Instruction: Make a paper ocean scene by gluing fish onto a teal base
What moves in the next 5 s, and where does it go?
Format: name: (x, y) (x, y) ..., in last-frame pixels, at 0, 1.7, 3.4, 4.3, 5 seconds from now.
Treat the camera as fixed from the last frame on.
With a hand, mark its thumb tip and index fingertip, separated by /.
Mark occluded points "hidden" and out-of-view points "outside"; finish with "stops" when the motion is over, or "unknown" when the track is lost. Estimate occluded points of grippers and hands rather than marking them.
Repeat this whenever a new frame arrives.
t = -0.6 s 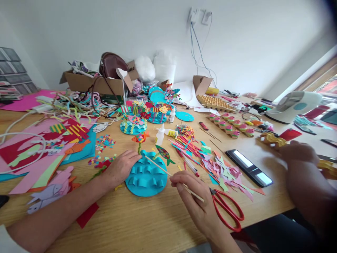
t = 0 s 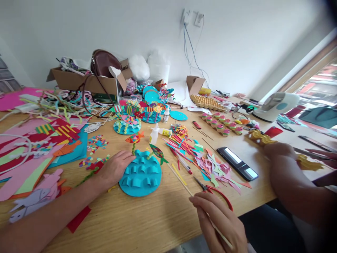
wooden skewer: (199, 204) (187, 187) hidden hidden hidden
green paper fish on a coiled stem: (157, 153) hidden hidden (152, 143) (153, 143)

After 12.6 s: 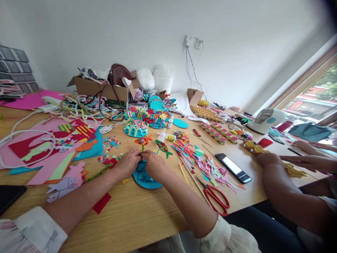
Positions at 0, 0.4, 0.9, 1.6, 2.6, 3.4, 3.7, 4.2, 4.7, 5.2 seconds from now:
red-orange paper fish on a coiled stem: (143, 141) (142, 140) (145, 140) (146, 142) (149, 142) stops
left hand: (142, 158)/(143, 161) (141, 159)/(144, 161) (138, 158)/(144, 160) (139, 158)/(145, 160) (139, 159)/(146, 160) (138, 157)/(145, 159) (143, 161)/(149, 161) (155, 166)/(156, 163) (159, 167)/(156, 161) (160, 167)/(156, 161)
right hand: (147, 162)/(140, 160) (146, 162)/(139, 159) (148, 162)/(140, 160) (148, 161)/(141, 160) (149, 161)/(142, 160) (162, 171)/(157, 173) (176, 168)/(170, 169) (167, 158)/(164, 156) unknown

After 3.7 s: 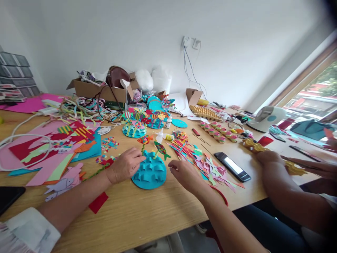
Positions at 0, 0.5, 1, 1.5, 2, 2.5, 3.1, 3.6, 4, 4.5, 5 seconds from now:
red-orange paper fish on a coiled stem: (145, 140) (145, 140) (145, 140) (145, 140) (145, 140) (145, 140) (145, 140) (145, 140) (145, 140) (145, 140) (136, 141)
yellow spotted fish on a purple coiled stem: hidden hidden hidden hidden hidden (119, 164) (119, 164) (119, 164) (115, 165) (106, 183) (109, 186)
left hand: (140, 161)/(146, 161) (152, 166)/(153, 163) (157, 167)/(154, 161) (158, 167)/(154, 161) (158, 167)/(155, 162) (133, 151)/(134, 153) (129, 139)/(129, 138) (125, 135)/(129, 136) (127, 138)/(128, 135) (123, 138)/(125, 137) (135, 138)/(130, 137)
right hand: (173, 167)/(168, 168) (164, 158)/(162, 156) unknown

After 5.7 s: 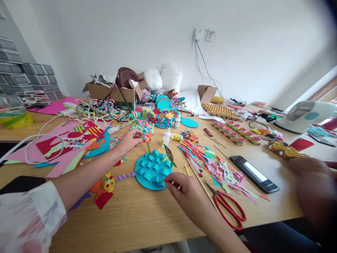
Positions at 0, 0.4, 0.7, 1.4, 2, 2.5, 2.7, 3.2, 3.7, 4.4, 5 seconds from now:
red-orange paper fish on a coiled stem: (146, 138) (152, 140) (157, 141) (161, 141) (161, 144) (163, 145) (162, 144) (162, 142) (165, 146) stops
green paper fish on a coiled stem: (169, 154) (169, 154) (169, 154) (169, 154) (169, 154) (169, 154) (169, 154) (169, 154) (169, 154) (174, 161) (173, 160)
left hand: (144, 140)/(143, 136) (150, 143)/(150, 140) (153, 144)/(154, 141) (145, 158)/(150, 160) (152, 160)/(157, 160) (159, 164)/(161, 164) (159, 164)/(160, 163) (159, 162)/(160, 164) (159, 160)/(159, 163) stops
right hand: (170, 181)/(166, 184) (176, 148)/(174, 147) (160, 151)/(158, 149) (159, 155)/(156, 153) (160, 155)/(158, 154) (160, 155)/(159, 153) (160, 155)/(158, 152) (158, 155)/(157, 152) (161, 155)/(161, 153) (175, 168)/(173, 167) (170, 178)/(168, 180)

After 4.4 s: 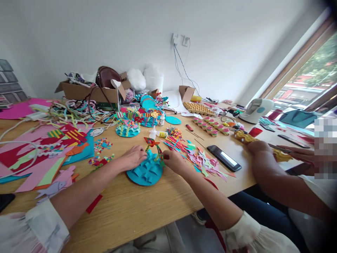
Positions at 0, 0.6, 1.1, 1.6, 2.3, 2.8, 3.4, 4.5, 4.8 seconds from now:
red-orange paper fish on a coiled stem: (152, 142) (152, 142) (152, 142) (145, 144) (132, 141) (141, 143) stops
left hand: (147, 157)/(147, 160) (146, 157)/(146, 160) (141, 158)/(142, 159) (140, 160)/(141, 161) (137, 160)/(140, 161) (139, 160)/(141, 161) (136, 162)/(142, 159) (135, 161)/(142, 157) (135, 162)/(141, 156)
right hand: (163, 162)/(161, 162) (159, 171)/(157, 174) (157, 164)/(155, 163) (146, 162)/(138, 154) (140, 159)/(134, 155) (149, 165)/(143, 162) (149, 161)/(151, 157) (147, 158)/(150, 161) (147, 158)/(150, 161)

